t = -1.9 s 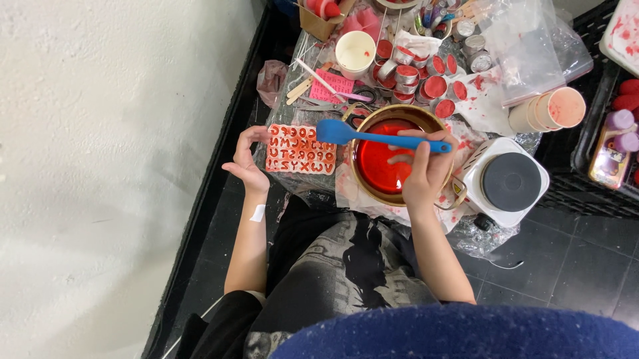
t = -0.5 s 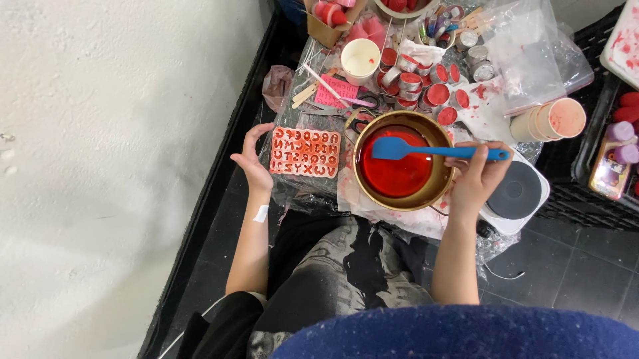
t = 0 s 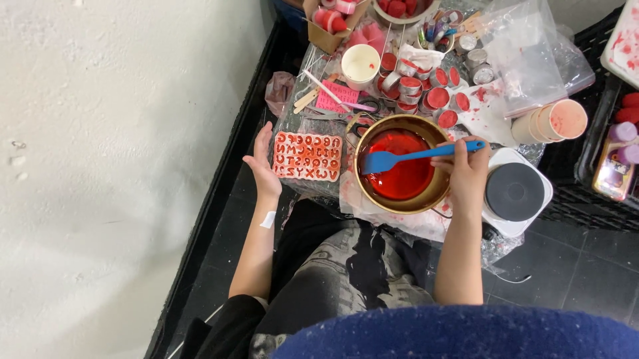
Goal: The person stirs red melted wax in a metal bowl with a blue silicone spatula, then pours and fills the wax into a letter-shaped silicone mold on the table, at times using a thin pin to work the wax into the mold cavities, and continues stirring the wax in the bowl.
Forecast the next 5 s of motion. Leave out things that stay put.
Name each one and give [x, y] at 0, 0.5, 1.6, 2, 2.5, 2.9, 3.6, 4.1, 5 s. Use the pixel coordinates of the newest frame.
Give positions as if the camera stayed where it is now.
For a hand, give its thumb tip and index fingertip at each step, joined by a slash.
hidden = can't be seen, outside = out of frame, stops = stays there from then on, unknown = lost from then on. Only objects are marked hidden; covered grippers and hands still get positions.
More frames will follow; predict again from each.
blue silicone spatula: [423, 154] [385, 128] [336, 137] [436, 147] [426, 161] [434, 153] [359, 149] [338, 156] [444, 153]
right hand: [462, 141]/[464, 140] [427, 116]/[428, 115] [363, 138]/[373, 133] [486, 149]/[486, 148] [464, 150]/[466, 149] [485, 146]/[480, 148] [393, 139]/[397, 136] [362, 151]/[368, 145] [489, 151]/[492, 150]

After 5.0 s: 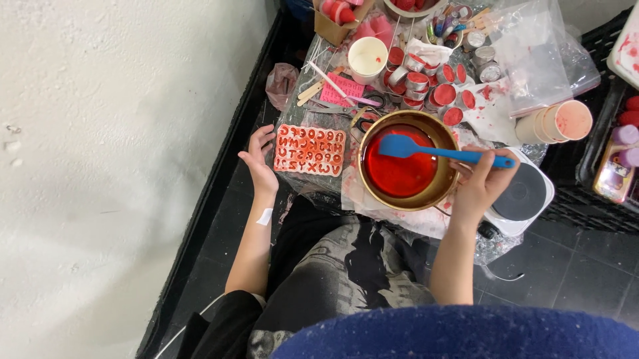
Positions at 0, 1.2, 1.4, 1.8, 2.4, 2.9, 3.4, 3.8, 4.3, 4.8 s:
blue silicone spatula: [445, 153] [352, 145] [353, 142] [367, 134] [343, 127] [351, 142] [367, 151] [360, 142] [334, 151] [365, 158]
right hand: [491, 152]/[494, 151] [381, 130]/[385, 128] [376, 131]/[381, 128] [393, 117]/[397, 114] [370, 110]/[374, 110] [369, 130]/[378, 129] [384, 140]/[394, 140] [383, 129]/[388, 128] [352, 142]/[359, 141] [381, 149]/[389, 149]

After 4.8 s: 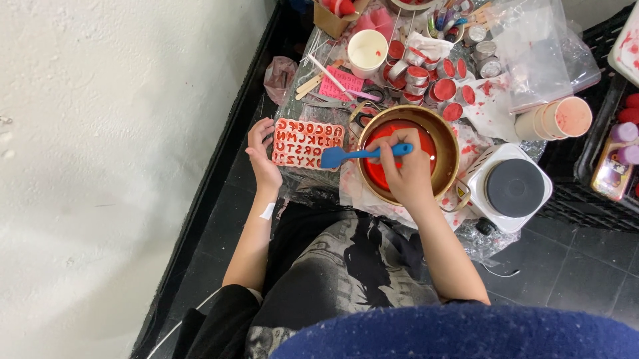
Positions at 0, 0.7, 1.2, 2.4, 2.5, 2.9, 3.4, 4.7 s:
blue silicone spatula: [366, 154] [333, 129] [370, 128] [312, 151] [313, 158] [323, 124] [285, 112] [344, 129]
left hand: [248, 148]/[268, 120] [248, 149]/[270, 120] [250, 150]/[270, 121] [250, 150]/[269, 120] [251, 151]/[271, 121] [247, 149]/[269, 121] [230, 150]/[261, 124] [243, 155]/[264, 125]
right hand: [383, 144]/[391, 144] [348, 122]/[353, 120] [386, 120]/[394, 116] [316, 165]/[322, 159] [318, 169]/[323, 164] [343, 107]/[336, 102] [284, 75]/[285, 77] [358, 107]/[359, 115]

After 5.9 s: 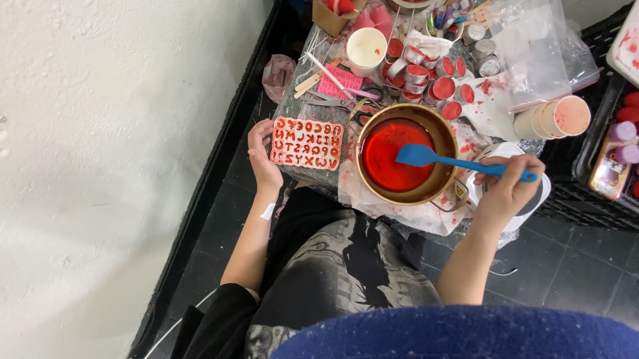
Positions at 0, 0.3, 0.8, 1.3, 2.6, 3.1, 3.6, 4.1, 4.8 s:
blue silicone spatula: [466, 165] [435, 163] [441, 157] [394, 146] [444, 151] [440, 153] [423, 149] [396, 153] [376, 146]
left hand: [251, 151]/[270, 121] [253, 150]/[271, 121] [255, 151]/[274, 123] [263, 153]/[274, 125] stops
right hand: [529, 161]/[513, 164] [472, 157]/[476, 154] [489, 154]/[487, 152] [438, 139]/[441, 137] [494, 153]/[496, 155] [484, 146]/[489, 148] [476, 141]/[477, 143] [433, 149]/[441, 146] [405, 141]/[415, 138]

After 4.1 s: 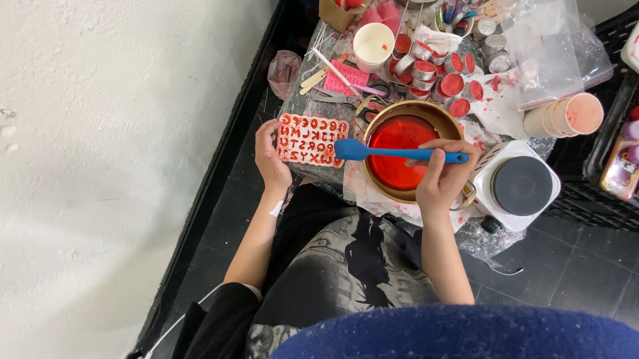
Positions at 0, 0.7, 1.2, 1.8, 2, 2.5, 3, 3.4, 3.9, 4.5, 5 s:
blue silicone spatula: [401, 153] [381, 146] [384, 127] [429, 129] [454, 142] [431, 146] [435, 138] [398, 120] [407, 119] [412, 120] [452, 138]
right hand: [440, 149]/[448, 146] [411, 141]/[421, 139] [416, 113]/[424, 108] [469, 115]/[476, 112] [498, 129]/[505, 128] [474, 132]/[485, 126] [485, 126]/[492, 121] [449, 109]/[455, 107] [451, 116]/[462, 115] [458, 121]/[471, 118] [506, 134]/[513, 133]

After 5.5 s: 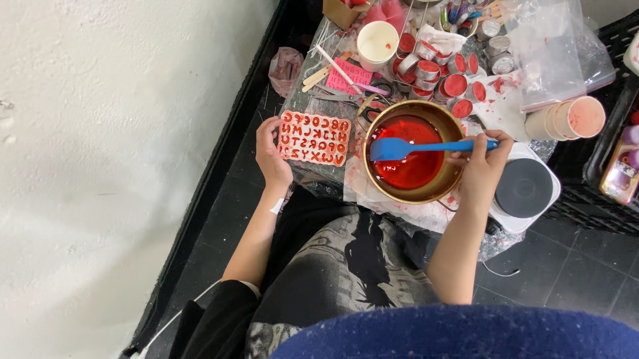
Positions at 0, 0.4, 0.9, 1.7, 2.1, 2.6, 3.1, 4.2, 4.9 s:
blue silicone spatula: [433, 148] [396, 131] [336, 124] [346, 122] [432, 132] [435, 144] [428, 131] [340, 112] [340, 110]
left hand: [269, 146]/[280, 121] [262, 157]/[272, 118] [255, 161]/[267, 119] [256, 161]/[269, 119] [261, 160]/[271, 120] [263, 160]/[272, 119] [263, 158]/[271, 119] [257, 160]/[268, 119] [257, 160]/[268, 119]
right hand: [481, 135]/[487, 132] [448, 116]/[451, 114] [371, 114]/[378, 109] [386, 116]/[392, 113] [484, 131]/[487, 132] [482, 136]/[491, 129] [484, 124]/[487, 120] [379, 102]/[383, 96] [380, 101]/[384, 96]

